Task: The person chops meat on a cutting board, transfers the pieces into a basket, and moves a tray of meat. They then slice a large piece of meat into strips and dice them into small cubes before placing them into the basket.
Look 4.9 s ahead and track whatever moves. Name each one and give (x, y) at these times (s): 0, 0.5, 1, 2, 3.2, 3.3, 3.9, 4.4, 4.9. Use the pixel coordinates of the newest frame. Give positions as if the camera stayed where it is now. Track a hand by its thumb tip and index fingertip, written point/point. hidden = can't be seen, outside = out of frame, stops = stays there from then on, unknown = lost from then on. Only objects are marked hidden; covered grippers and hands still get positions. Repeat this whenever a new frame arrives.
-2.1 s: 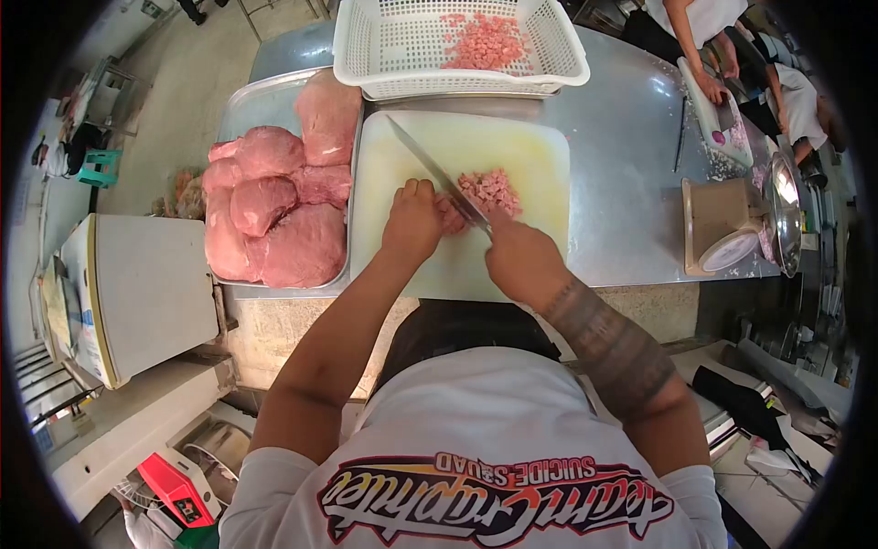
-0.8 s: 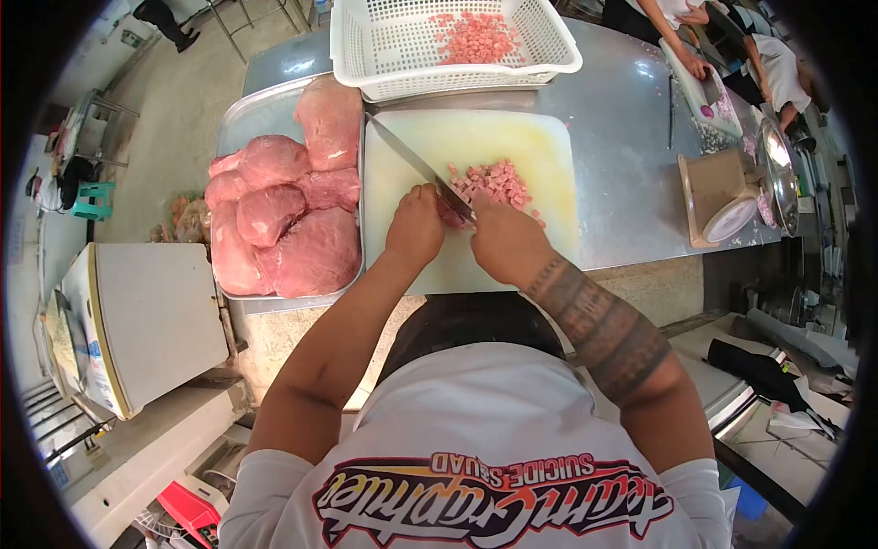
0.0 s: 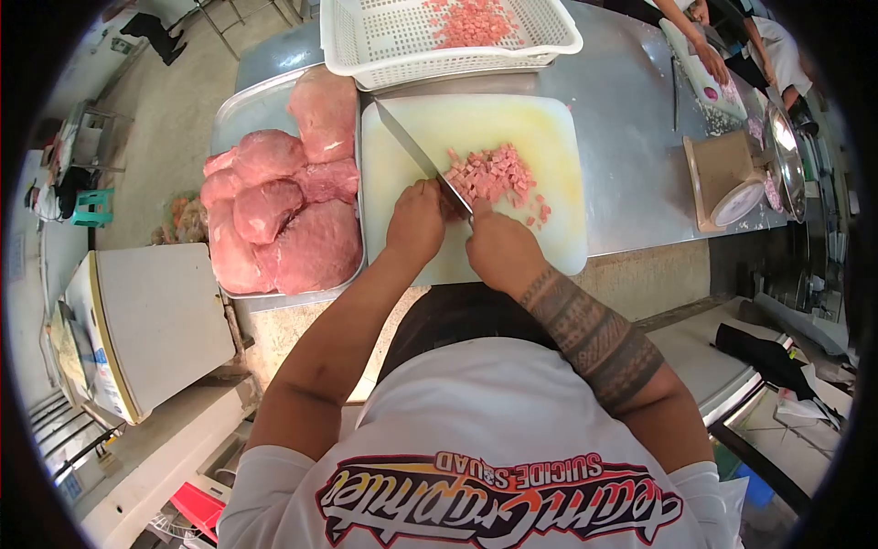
steel cleaver: (425, 161) (417, 165) (414, 166) (482, 220) (516, 192) (518, 193) (562, 58) (589, 211) (459, 200)
pile of diced meat: (491, 176) (491, 176) (491, 176) (496, 166) (496, 179) (496, 179) outside (498, 11) hidden
left hand: (436, 202)/(433, 193) (437, 211)/(438, 208) (438, 220)/(441, 219) (527, 223)/(537, 179) (551, 224)/(521, 176) (545, 223)/(520, 177) (549, 14)/outside (501, 217)/(490, 170) (482, 201)/(434, 177)
right hand: (480, 235)/(485, 219) (477, 240)/(482, 219) (473, 239)/(479, 217) (578, 240)/(573, 224) (538, 260)/(543, 257) (537, 264)/(543, 262) (578, 97)/(575, 101) (604, 272)/(604, 266) (504, 267)/(507, 256)

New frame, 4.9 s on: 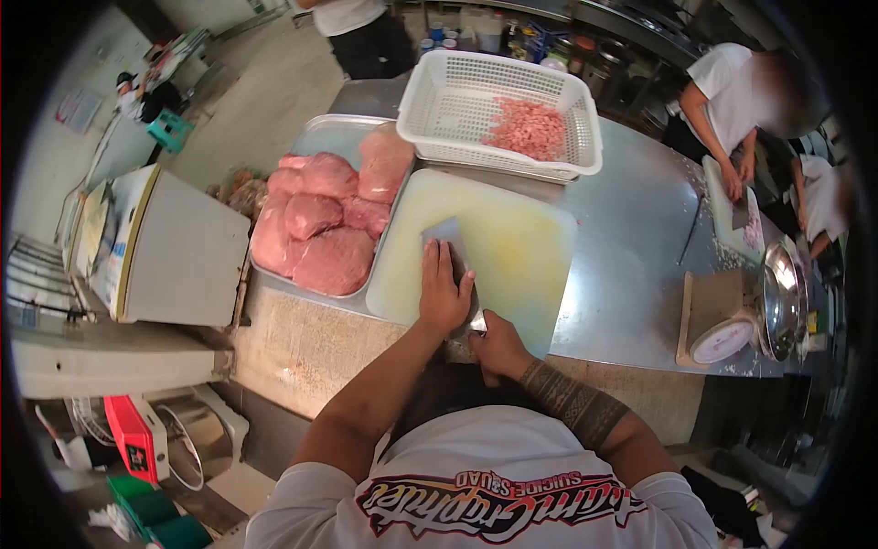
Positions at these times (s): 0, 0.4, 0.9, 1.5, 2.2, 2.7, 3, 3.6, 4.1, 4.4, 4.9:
steel cleaver: (454, 268) (553, 237) (451, 250) (298, 184) (270, 177) (272, 165) (284, 179) (263, 207) hidden hidden hidden
left hand: (472, 275)/(442, 242) (537, 94)/(523, 59) (390, 249)/(399, 221) (328, 195)/(325, 189) (289, 179)/(289, 181) (285, 178)/(285, 169) (297, 188)/(293, 179) (284, 223)/(282, 203) (283, 200)/(281, 192) (280, 189)/(280, 186) (279, 187)/(280, 182)
right hand: (469, 333)/(477, 326) (561, 314)/(566, 307) (469, 313)/(471, 300) (342, 188)/(340, 181) (300, 176)/(299, 171) (281, 161)/(281, 155) (294, 184)/(291, 173) (259, 247)/(279, 220) (271, 206)/(283, 207) (273, 196)/(285, 200) (266, 188)/(277, 192)

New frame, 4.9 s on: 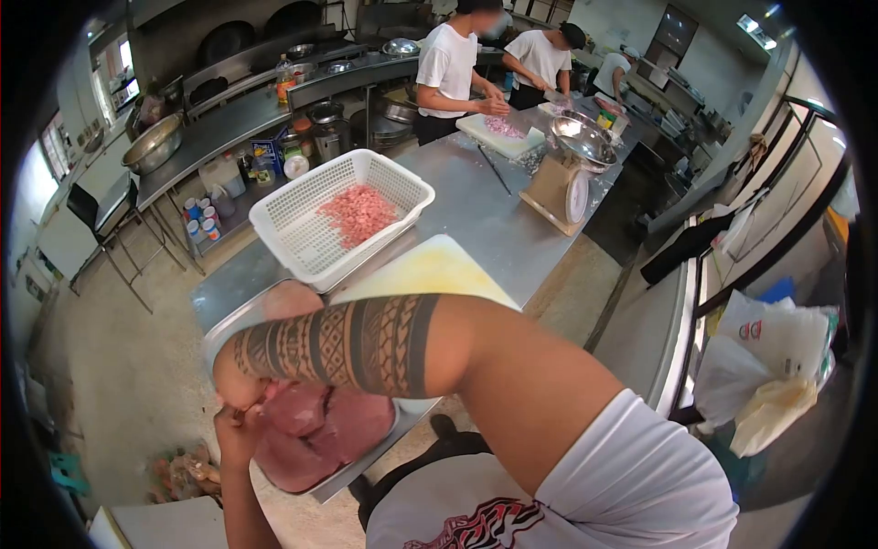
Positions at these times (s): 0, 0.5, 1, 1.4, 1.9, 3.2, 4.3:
steel cleaver: hidden hidden (264, 458) (280, 462) (242, 389) (290, 462) (272, 353)
left hand: (257, 408)/(251, 405) (258, 441)/(256, 425) (276, 459)/(272, 442) (284, 469)/(278, 448) (258, 402)/(255, 393) (292, 462)/(292, 445) (294, 369)/(292, 361)
right hand: (259, 411)/(269, 408) (240, 461)/(233, 451) (303, 508)/(285, 487) (326, 513)/(306, 492) (247, 374)/(253, 365) (332, 508)/(320, 486) (290, 332)/(301, 321)

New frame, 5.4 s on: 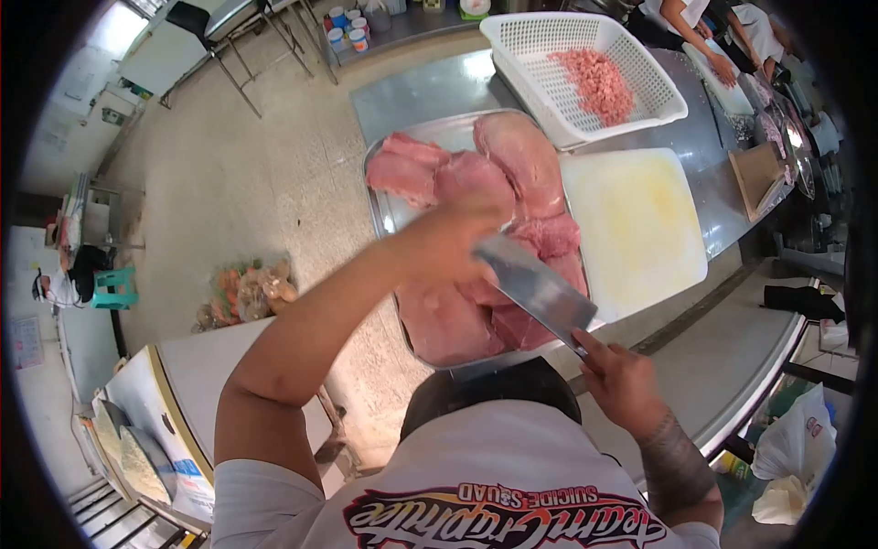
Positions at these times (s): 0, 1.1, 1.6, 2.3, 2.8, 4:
steel cleaver: (535, 285) (694, 268) (706, 237) (691, 199) (709, 189) (665, 212)
large rounded piece of raw meat: (460, 181) (576, 231) (672, 224) (664, 201) (651, 222) (677, 212)
left hand: (480, 280)/(515, 213) (546, 305)/(529, 218) (650, 273)/(654, 209) (651, 244)/(646, 195) (649, 285)/(623, 268) (664, 265)/(649, 226)
right hand: (587, 367)/(580, 331) (694, 325)/(683, 325) (714, 287)/(709, 289) (718, 249)/(712, 240) (739, 244)/(731, 229) (699, 241)/(691, 227)

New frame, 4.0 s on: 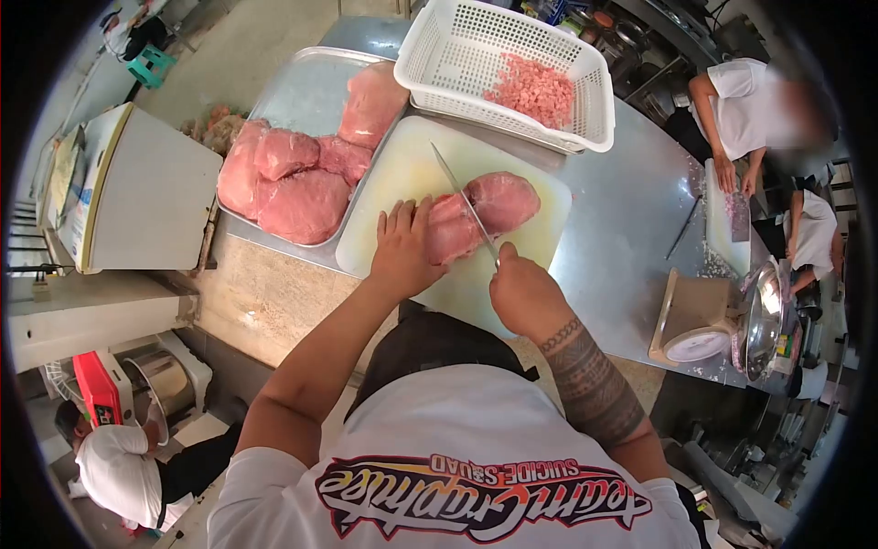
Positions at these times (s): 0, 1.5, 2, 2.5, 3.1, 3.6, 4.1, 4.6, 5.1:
steel cleaver: (466, 203) (561, 265) (554, 249) (537, 236) (538, 235) (529, 243) (531, 239) (514, 221) (497, 220)
large rounded piece of raw meat: (483, 213) (482, 249) (471, 242) (482, 246) stops
left hand: (442, 265)/(427, 197) (457, 249)/(510, 239) (480, 256)/(467, 207) (472, 268)/(501, 212) (506, 146)/(501, 142) (546, 124)/(533, 155) (529, 135)/(510, 159) (503, 126)/(492, 151) (489, 126)/(475, 150)
right hand: (499, 268)/(505, 251) (552, 333)/(560, 334) (565, 319)/(572, 308) (542, 315)/(548, 293) (555, 317)/(562, 302) (566, 320)/(569, 301) (573, 306)/(575, 290) (554, 290)/(553, 275) (530, 275)/(530, 266)

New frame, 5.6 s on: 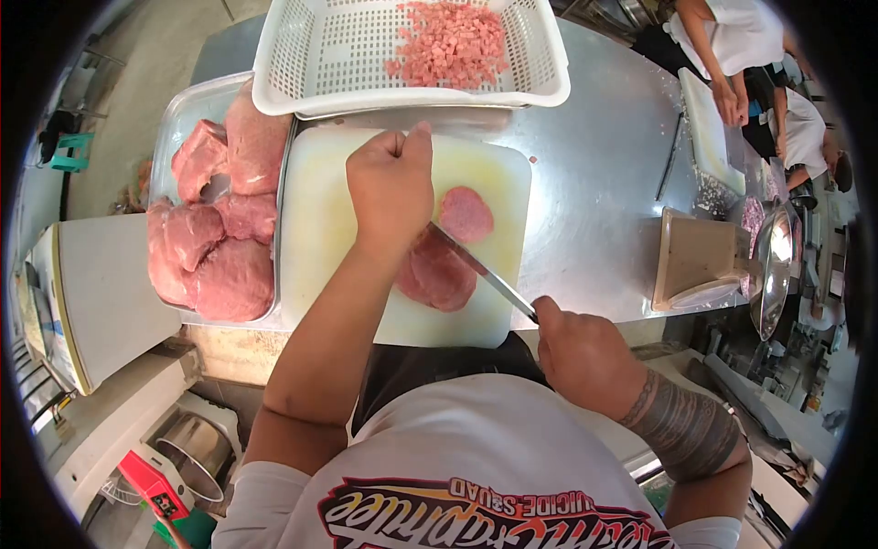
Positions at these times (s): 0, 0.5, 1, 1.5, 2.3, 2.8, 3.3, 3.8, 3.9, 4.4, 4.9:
steel cleaver: (475, 265) (436, 237) (468, 271) (447, 259) (463, 281) (435, 259) (456, 295) (435, 277) (426, 267) (448, 297) (417, 275)
left hand: (422, 128)/(412, 174) (379, 131)/(373, 168) (406, 137)/(399, 187) (381, 142)/(375, 183) (393, 153)/(389, 200) (372, 155)/(362, 193) (374, 161)/(366, 208) (364, 169)/(356, 207) (364, 169)/(357, 205) (360, 174)/(355, 223) (347, 174)/(339, 211)
right hand: (547, 343)/(546, 321) (496, 295)/(493, 280) (545, 347)/(543, 329) (513, 326)/(508, 309) (537, 353)/(535, 340) (497, 319)/(489, 301) (527, 366)/(525, 351) (502, 340)/(494, 323) (490, 324)/(483, 309) (525, 368)/(523, 355) (485, 336)/(478, 321)

